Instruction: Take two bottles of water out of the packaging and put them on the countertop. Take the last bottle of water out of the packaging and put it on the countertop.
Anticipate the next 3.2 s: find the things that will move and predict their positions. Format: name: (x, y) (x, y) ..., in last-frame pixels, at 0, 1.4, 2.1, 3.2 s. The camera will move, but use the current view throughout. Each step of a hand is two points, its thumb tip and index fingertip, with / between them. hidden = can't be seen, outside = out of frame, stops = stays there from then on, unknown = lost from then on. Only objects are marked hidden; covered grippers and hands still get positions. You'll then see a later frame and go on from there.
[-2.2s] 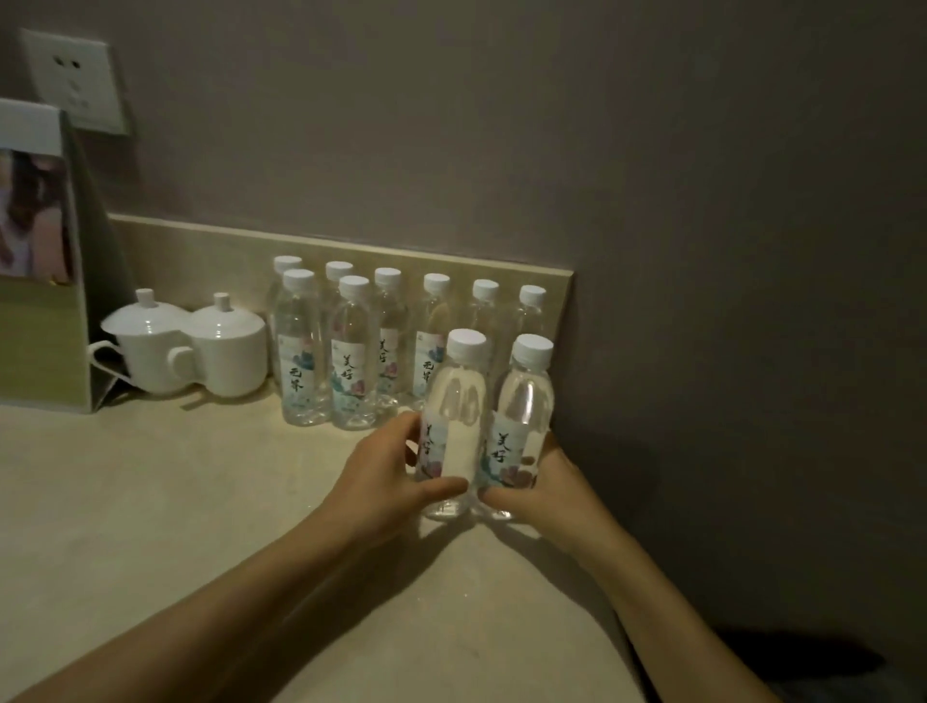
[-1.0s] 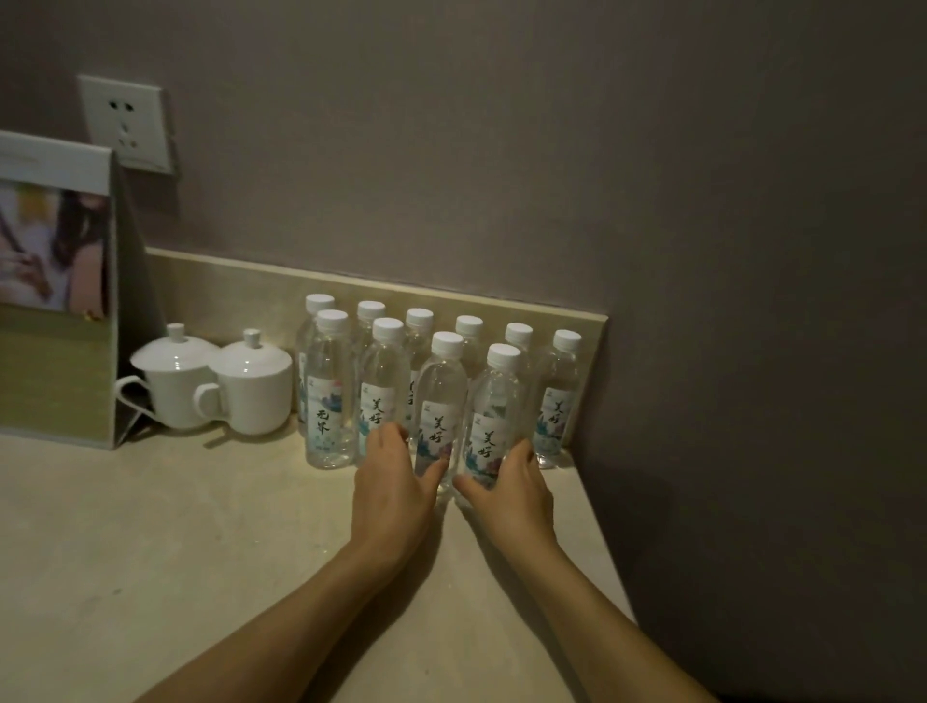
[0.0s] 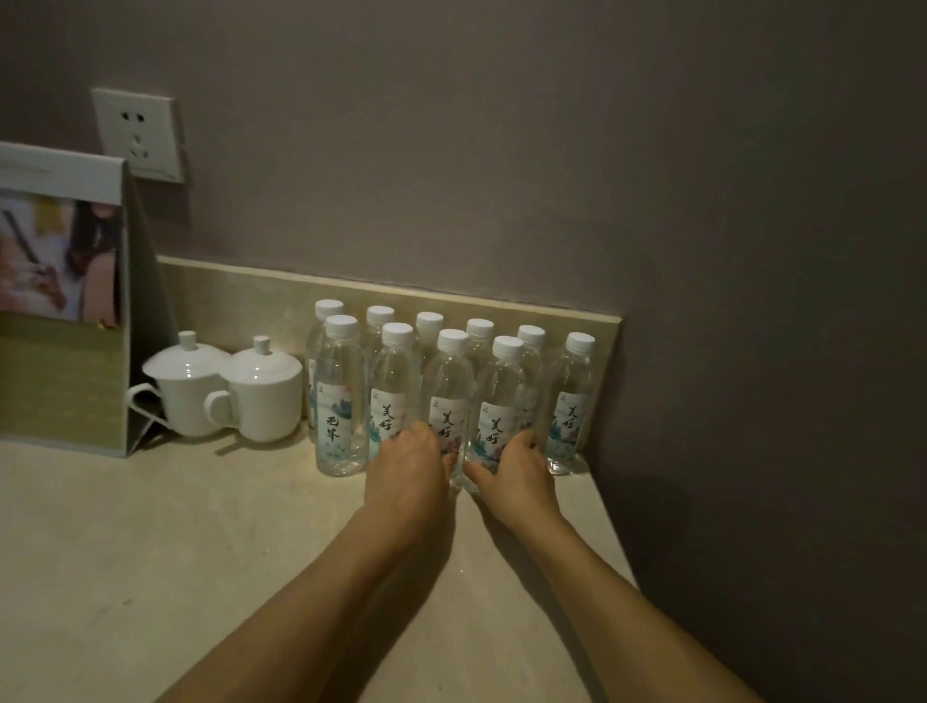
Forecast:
clear water bottle with white cap: (448, 406) (447, 407) (442, 406) (535, 462)
clear water bottle with white cap: (498, 410) (498, 411) (496, 412) (585, 463)
left hand: (454, 446)/(428, 438) (449, 453)/(433, 456) (444, 457)/(434, 459) outside
right hand: (467, 460)/(522, 430) (463, 463)/(518, 445) (471, 463)/(513, 447) outside

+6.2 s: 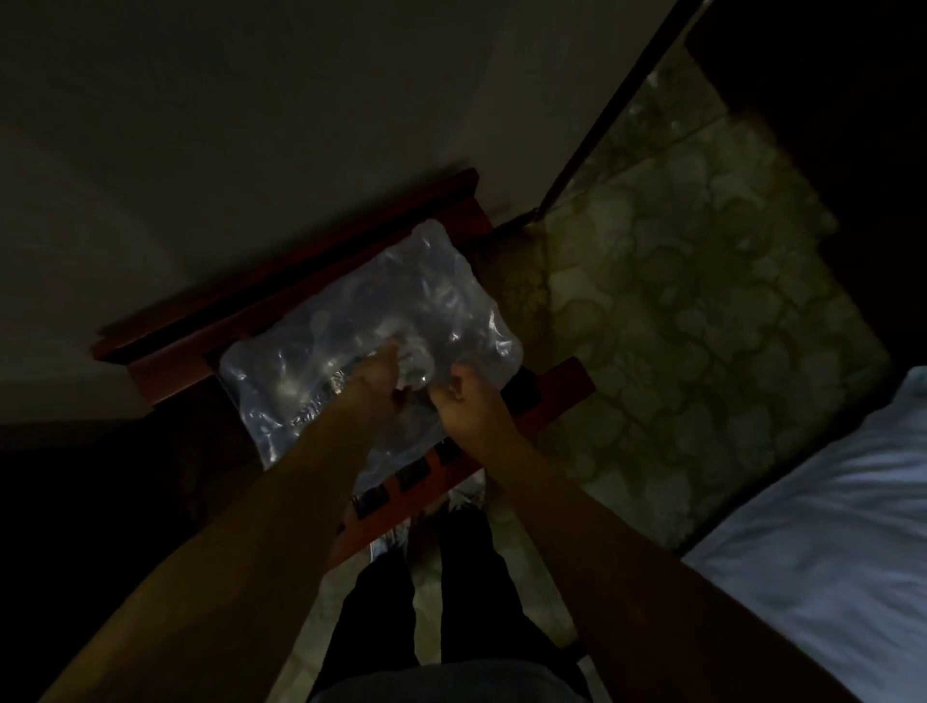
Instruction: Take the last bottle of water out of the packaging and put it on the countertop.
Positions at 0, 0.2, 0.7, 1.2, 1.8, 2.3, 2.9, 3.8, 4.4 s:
clear water bottle with white cap: (404, 355) (396, 382) (375, 417) (327, 514) hidden hidden hidden hidden hidden
clear plastic bottle packaging: (369, 348) (365, 359) (351, 374) (327, 369) stops
left hand: (402, 346)/(403, 362) (395, 360)/(405, 378) (368, 394)/(389, 404) (316, 511)/(352, 498) unknown
right hand: (427, 383)/(445, 368) (427, 402)/(438, 383) (415, 418)/(420, 426) (294, 494)/(316, 503) unknown

